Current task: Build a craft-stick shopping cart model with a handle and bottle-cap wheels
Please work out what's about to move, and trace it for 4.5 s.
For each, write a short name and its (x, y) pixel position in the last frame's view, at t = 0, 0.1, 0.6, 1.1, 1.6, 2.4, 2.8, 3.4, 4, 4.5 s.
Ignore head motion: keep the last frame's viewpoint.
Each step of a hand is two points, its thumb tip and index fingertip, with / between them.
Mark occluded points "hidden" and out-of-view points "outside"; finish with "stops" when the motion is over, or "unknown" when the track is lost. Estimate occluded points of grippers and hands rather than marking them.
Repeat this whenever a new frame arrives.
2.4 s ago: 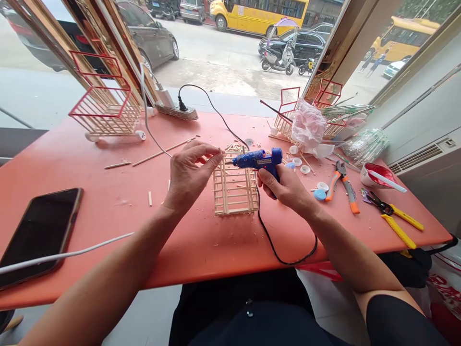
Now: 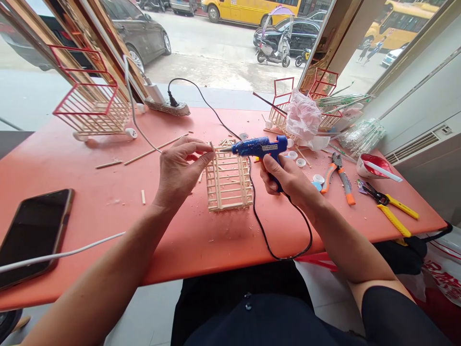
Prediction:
blue hot glue gun: (264, 149) (269, 144) (289, 142) (282, 147) (277, 150) (273, 151) (272, 153) (273, 153) (273, 154) (282, 151)
left hand: (213, 155)/(215, 153) (211, 154)/(214, 152) (208, 140)/(215, 134) (234, 142)/(238, 143) (233, 142)/(235, 147) (234, 142)/(233, 147) (232, 143)/(233, 147) (232, 142)/(232, 147) (233, 142)/(232, 146) (233, 143)/(236, 148)
right hand: (261, 153)/(267, 169) (270, 147)/(270, 166) (292, 144)/(293, 164) (275, 151)/(282, 173) (268, 155)/(277, 172) (266, 159)/(276, 171) (264, 162)/(272, 171) (265, 162)/(273, 170) (264, 164)/(274, 172) (273, 159)/(284, 170)

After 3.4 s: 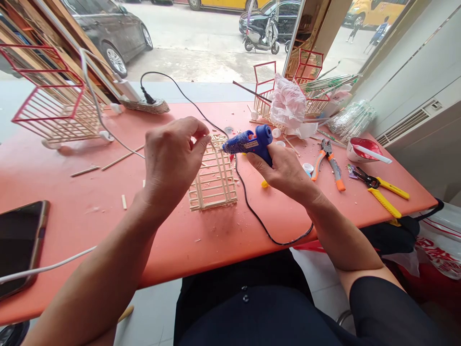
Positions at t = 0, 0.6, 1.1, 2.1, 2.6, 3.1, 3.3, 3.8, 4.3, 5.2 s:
blue hot glue gun: (253, 143) (253, 144) (262, 140) (273, 126) (240, 159) (237, 161) (237, 161) (236, 162) (237, 162) (251, 156)
left hand: (208, 135)/(208, 140) (209, 135)/(209, 139) (209, 136)/(213, 141) (174, 151)/(180, 146) (182, 168)/(184, 159) (183, 169)/(186, 160) (182, 168)/(186, 160) (182, 168)/(186, 160) (182, 166)/(186, 160) (171, 161)/(176, 154)
right hand: (244, 153)/(256, 162) (244, 156)/(257, 164) (253, 149)/(267, 160) (276, 136)/(283, 164) (233, 170)/(257, 186) (231, 172)/(256, 185) (230, 172)/(254, 185) (229, 173)/(254, 184) (228, 174)/(254, 184) (247, 172)/(262, 173)

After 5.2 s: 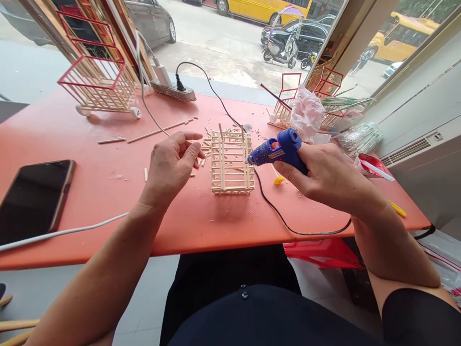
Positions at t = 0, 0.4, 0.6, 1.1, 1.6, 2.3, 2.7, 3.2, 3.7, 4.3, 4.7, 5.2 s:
blue hot glue gun: (279, 150) (263, 147) (260, 148) (255, 149) (254, 149) (270, 146) (275, 149) (271, 148) (252, 148) (224, 146) (215, 147) (215, 150)
left hand: (203, 144)/(205, 139) (199, 140)/(202, 134) (198, 140)/(202, 135) (195, 142)/(200, 133) (197, 139)/(201, 135) (197, 142)/(200, 135) (198, 143)/(201, 135) (199, 141)/(201, 137) (196, 142)/(199, 133) (193, 144)/(196, 130) (191, 142)/(194, 129) (189, 141)/(194, 129)
right hand: (275, 163)/(285, 168) (260, 162)/(272, 165) (257, 162)/(269, 163) (251, 163)/(267, 164) (246, 166)/(260, 166) (267, 162)/(277, 163) (270, 164)/(279, 166) (267, 163)/(273, 162) (247, 164)/(262, 162) (236, 164)/(254, 161) (245, 163)/(251, 159) (238, 165)/(243, 156)

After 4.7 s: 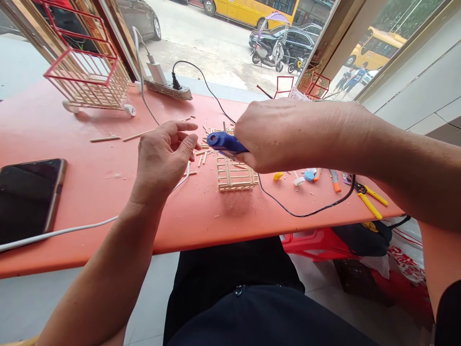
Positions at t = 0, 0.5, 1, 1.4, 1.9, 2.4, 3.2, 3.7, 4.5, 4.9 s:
blue hot glue gun: (224, 143) (224, 145) (221, 147) (219, 147) (223, 146) (223, 148) (222, 147) (224, 149) (272, 153) (270, 151)
right hand: (253, 157)/(257, 154) (247, 160)/(250, 152) (261, 163)/(248, 155) (262, 162)/(242, 152) (259, 159)/(245, 151) (260, 163)/(245, 150) (264, 154)/(249, 150) (261, 163)/(260, 157) (265, 157)/(282, 173) (264, 157)/(278, 172)

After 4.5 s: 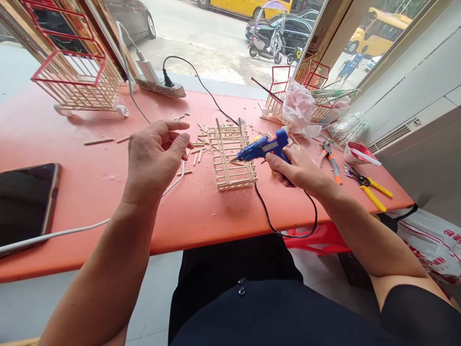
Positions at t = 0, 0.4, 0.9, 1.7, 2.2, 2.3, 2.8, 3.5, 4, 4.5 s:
blue hot glue gun: (268, 147) (268, 145) (322, 140) (335, 163) (365, 177) (365, 177) (335, 166) stops
left hand: (188, 139)/(190, 126) (189, 140)/(192, 129) (194, 141)/(196, 132) (199, 143)/(200, 136) (201, 144)/(202, 135) (200, 144)/(201, 135) (196, 142)/(196, 132) (199, 145)/(198, 136) stops
right hand: (259, 152)/(278, 168) (257, 152)/(274, 167) (311, 151)/(313, 144) (331, 169)/(338, 164) (359, 185)/(367, 181) (357, 184)/(366, 180) (329, 173)/(338, 167) (344, 171)/(341, 163) (364, 162)/(363, 161) (354, 163)/(354, 164)

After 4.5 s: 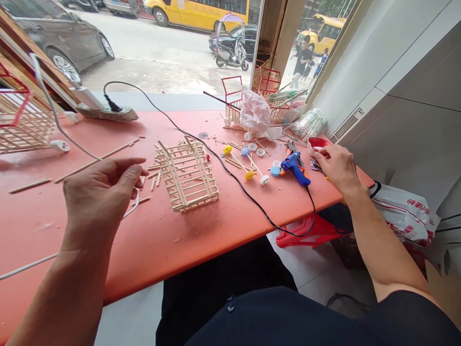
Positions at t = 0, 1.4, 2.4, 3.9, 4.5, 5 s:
left hand: (144, 168)/(146, 158) (152, 151)/(153, 141) (169, 147)/(169, 140) (168, 147)/(171, 147) stops
right hand: (315, 155)/(316, 156) (217, 130)/(222, 137) (175, 138)/(192, 144) (189, 138)/(195, 143) (209, 145)/(225, 149) (192, 164)/(217, 160)

